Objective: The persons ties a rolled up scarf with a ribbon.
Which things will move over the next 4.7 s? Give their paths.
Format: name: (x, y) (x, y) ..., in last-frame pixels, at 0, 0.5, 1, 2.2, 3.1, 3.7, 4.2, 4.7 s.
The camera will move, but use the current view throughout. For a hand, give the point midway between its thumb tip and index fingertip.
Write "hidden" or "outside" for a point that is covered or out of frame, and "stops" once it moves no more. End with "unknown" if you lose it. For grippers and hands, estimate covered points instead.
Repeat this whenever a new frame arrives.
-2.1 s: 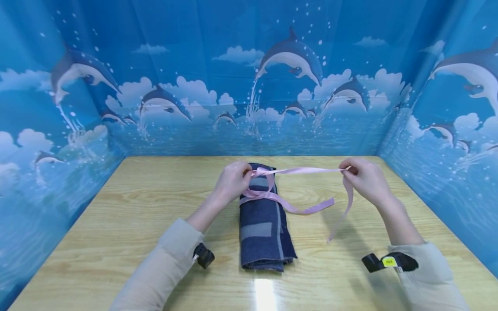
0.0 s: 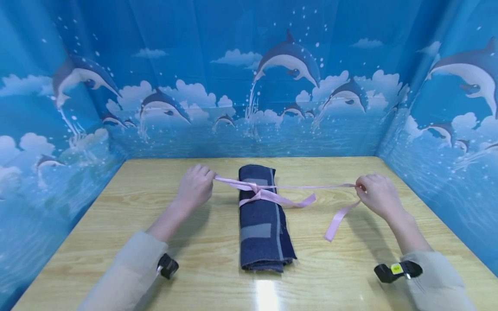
left hand: (211, 177) (202, 179) (193, 181) (163, 193) (165, 202) (150, 197) (143, 198) (155, 201)
right hand: (358, 188) (363, 190) (366, 190) (370, 194) (375, 197) (371, 198) (369, 198) (355, 198)

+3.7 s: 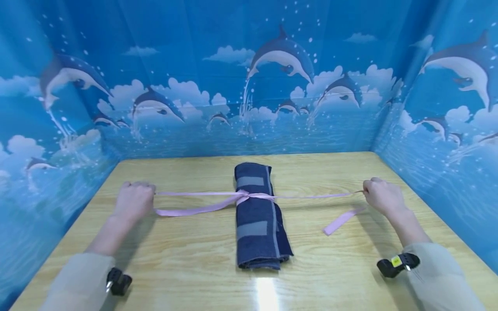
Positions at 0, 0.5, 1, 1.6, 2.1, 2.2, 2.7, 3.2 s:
left hand: (144, 197) (137, 199) (150, 202) (206, 188) (228, 196) (228, 198) (221, 198) unknown
right hand: (367, 193) (364, 194) (350, 194) (314, 193) (288, 208) (287, 210) (293, 205) unknown

